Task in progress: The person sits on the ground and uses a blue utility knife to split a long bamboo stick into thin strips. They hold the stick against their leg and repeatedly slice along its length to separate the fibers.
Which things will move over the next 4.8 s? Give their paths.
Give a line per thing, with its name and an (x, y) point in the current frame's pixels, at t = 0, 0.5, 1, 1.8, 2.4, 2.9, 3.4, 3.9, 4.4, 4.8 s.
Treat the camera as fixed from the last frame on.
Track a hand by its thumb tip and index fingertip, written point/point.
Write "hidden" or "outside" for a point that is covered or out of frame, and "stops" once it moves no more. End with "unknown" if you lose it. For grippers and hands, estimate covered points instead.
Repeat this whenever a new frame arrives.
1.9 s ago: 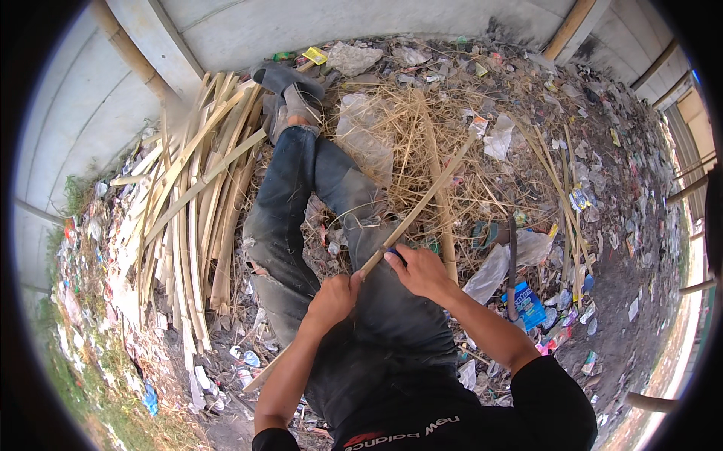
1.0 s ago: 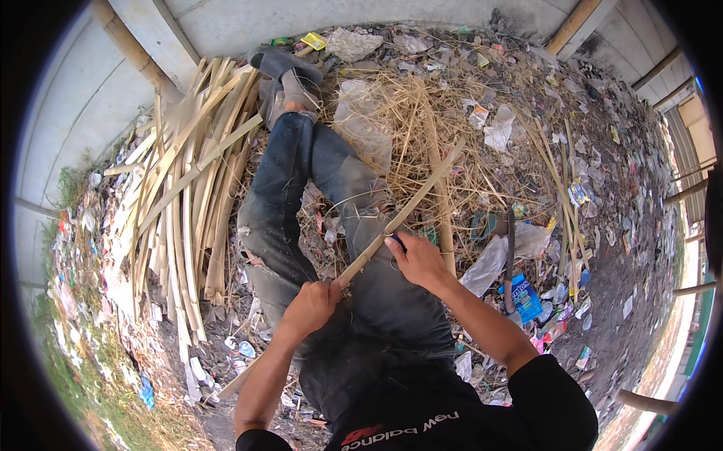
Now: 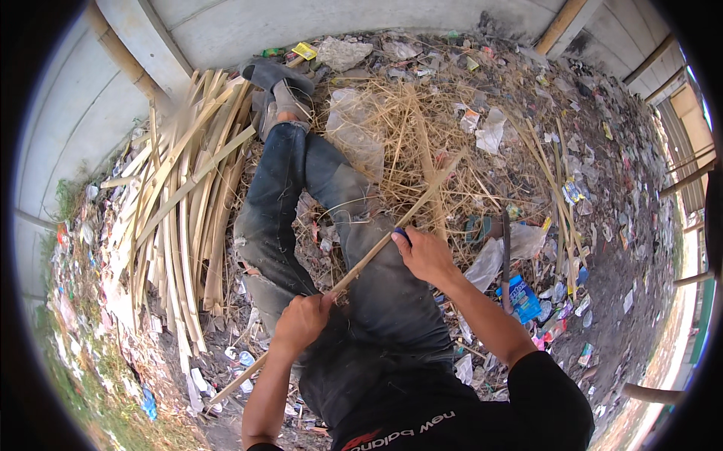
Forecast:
long bamboo strip: (357, 271) (360, 266) (342, 276) (324, 290) (322, 288) (316, 288) (313, 292) (317, 290) (322, 286) (335, 277)
blue utility knife: (402, 235) (389, 247) (413, 216) (471, 186) (451, 189) (413, 227) (444, 196) (424, 220) (439, 199) (425, 207)
left hand: (330, 295)/(320, 310) (330, 296)/(323, 308) (303, 310)/(299, 320) (268, 336)/(265, 344) (264, 334)/(256, 346) (258, 330)/(249, 341) (257, 331)/(249, 342) (266, 327)/(258, 333) (282, 320)/(271, 326) (292, 316)/(283, 323)
right hand: (394, 240)/(406, 242) (390, 243)/(400, 243) (406, 222)/(412, 223) (459, 181)/(464, 194) (441, 187)/(448, 195) (414, 218)/(423, 226) (444, 194)/(443, 201) (416, 216)/(420, 226) (423, 200)/(424, 213) (411, 210)/(414, 222)

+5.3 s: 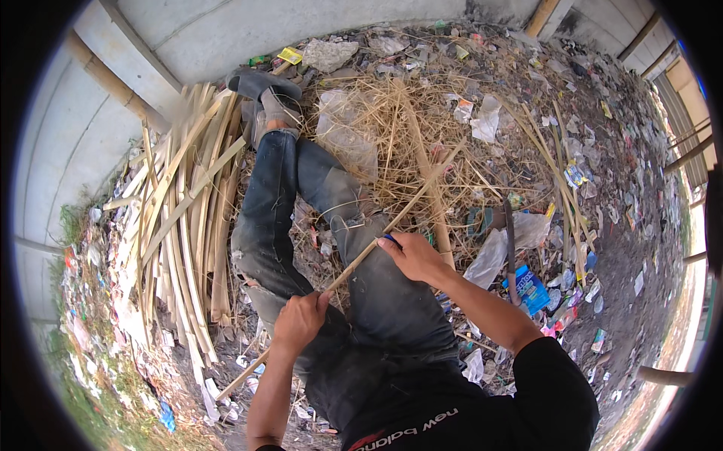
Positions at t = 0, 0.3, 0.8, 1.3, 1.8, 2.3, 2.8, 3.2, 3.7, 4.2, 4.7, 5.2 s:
long bamboo strip: (357, 263) (366, 253) (373, 242) (374, 247) (366, 255) (368, 255) (373, 247) stops
blue utility knife: (390, 239) (385, 246) (396, 234) (411, 218) (422, 217) (421, 220) (397, 242) (396, 234) (398, 242) (395, 241) (420, 242) (404, 241)
left hand: (327, 294)/(317, 307) (341, 282)/(329, 297) (354, 274)/(336, 287) (355, 278)/(338, 287) (347, 288)/(329, 297) (344, 290)/(329, 295) (352, 282)/(338, 286) (353, 279)/(342, 285) (356, 277)/(344, 284) stops
right hand: (389, 230)/(395, 236) (385, 237)/(395, 242) (386, 235)/(391, 241) (396, 219)/(406, 229) (416, 211)/(420, 223) (412, 218)/(417, 231) (390, 241)/(398, 250) (387, 237)/(400, 253) (383, 242)/(401, 254) (381, 244)/(401, 252) (412, 221)/(424, 243) (387, 247)/(395, 238)

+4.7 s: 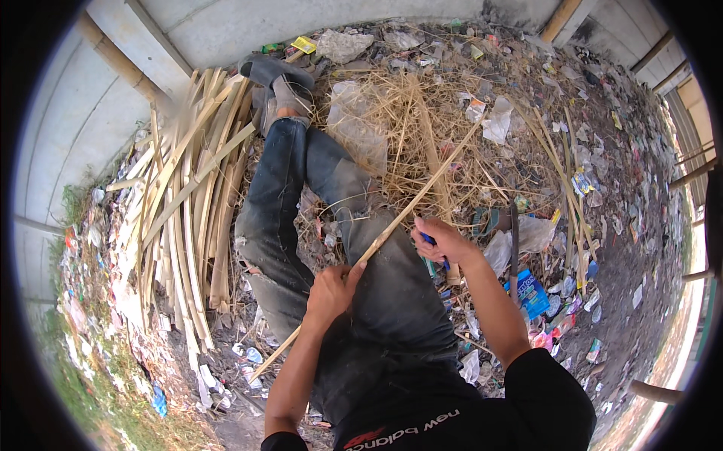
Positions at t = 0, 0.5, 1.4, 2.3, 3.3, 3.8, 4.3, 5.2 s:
long bamboo strip: (382, 239) (383, 240) (384, 240) (382, 244) (335, 292) (312, 303) (345, 272) (321, 298)
blue utility knife: (428, 239) (412, 237) (413, 226) (405, 246) (398, 241) (475, 210) (422, 225) (455, 211)
left hand: (362, 265)/(350, 276) (365, 267)/(349, 274) (367, 268)/(350, 278) (370, 271)/(348, 279) (292, 350)/(279, 348) (247, 368)/(236, 369) (311, 320)/(295, 321) (263, 366)/(249, 363)
right hand: (421, 218)/(432, 240) (394, 242)/(403, 233) (390, 240)/(404, 231) (399, 247)/(415, 251) (393, 245)/(408, 252) (465, 204)/(472, 216) (417, 225)/(425, 229) (450, 205)/(452, 218)

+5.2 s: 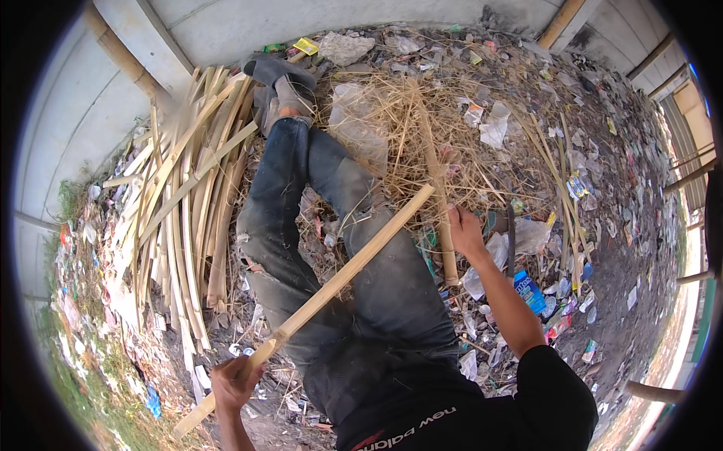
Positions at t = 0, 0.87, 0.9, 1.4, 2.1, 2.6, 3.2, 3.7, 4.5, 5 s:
blue utility knife: (454, 211) (454, 196) (469, 195) (404, 240) (428, 215) (464, 192) (415, 239) (500, 199) (452, 203) (447, 208)
left hand: (263, 366)/(249, 363) (258, 358)/(246, 355) (255, 361)/(244, 359) (267, 349)/(255, 351) (266, 348)/(257, 352) (256, 353)/(248, 357) (259, 348)/(243, 339) (251, 353)/(236, 343) stops
right hand: (450, 205)/(451, 219) (455, 189)/(456, 204) (460, 188)/(460, 203) (403, 238)/(407, 240) (416, 221)/(421, 226) (457, 185)/(457, 203) (412, 235)/(419, 242) (493, 189)/(489, 207) (448, 199)/(448, 211) (443, 201)/(443, 217)

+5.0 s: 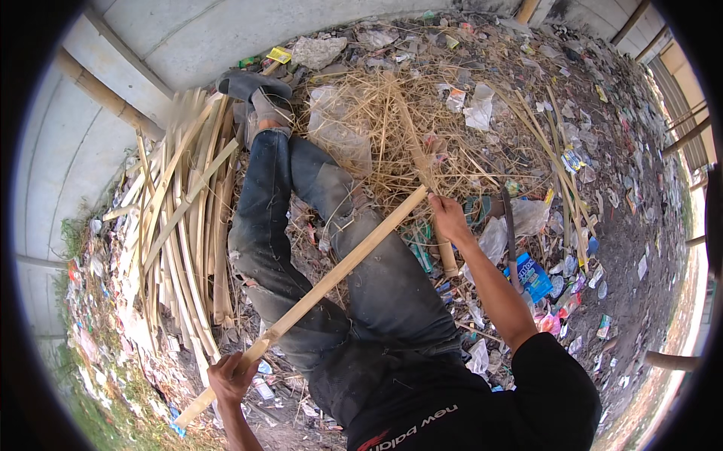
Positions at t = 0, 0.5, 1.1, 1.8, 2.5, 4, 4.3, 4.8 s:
long bamboo strip: (313, 297) (318, 288) (344, 269) (366, 240) stops
blue utility knife: (436, 200) (391, 225) (386, 234) (421, 220) (393, 230) (405, 225) (436, 192) (403, 202)
left hand: (257, 363)/(241, 355) (269, 353)/(254, 346) (321, 320)/(304, 324) (353, 273)/(338, 283) (357, 272)/(338, 278) (355, 271)/(338, 279) (351, 269)/(341, 277) (348, 268)/(341, 278)
right hand: (431, 194)/(434, 210) (390, 225)/(393, 233) (383, 232)/(387, 238) (408, 214)/(418, 233) (383, 235)/(392, 233) (393, 233)/(396, 230) (428, 190)/(430, 194) (393, 208)/(409, 213)

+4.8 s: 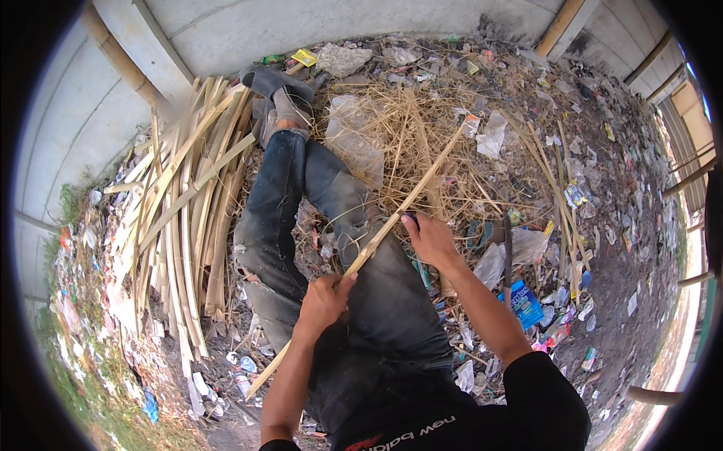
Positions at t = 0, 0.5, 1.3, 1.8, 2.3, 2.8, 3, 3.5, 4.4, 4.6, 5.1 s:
long bamboo strip: (369, 249) (359, 261) (337, 284) (324, 299) (320, 298) (315, 296) (312, 298) (308, 304) (317, 293) (319, 291) (328, 288)
blue utility knife: (411, 219) (395, 235) (389, 247) (468, 198) (460, 185) (420, 211) (452, 192) (434, 200) (419, 212) (435, 189) (424, 203)
left hand: (351, 276)/(342, 285) (339, 287)/(330, 295) (299, 326)/(291, 332) (271, 351)/(265, 365) (266, 350)/(255, 364) (260, 347)/(252, 356) (253, 351)/(245, 360) (253, 348)/(252, 360) (262, 334)/(265, 352) (264, 332)/(268, 349) (284, 321)/(284, 344)
right hand: (402, 223)/(415, 230) (392, 231)/(407, 238) (392, 238)/(406, 242) (454, 191)/(459, 211) (445, 181)/(453, 194) (421, 209)/(429, 215) (444, 192)/(449, 203) (437, 192)/(437, 212) (417, 202)/(425, 222) (430, 185)/(436, 205) (418, 200)/(423, 220)

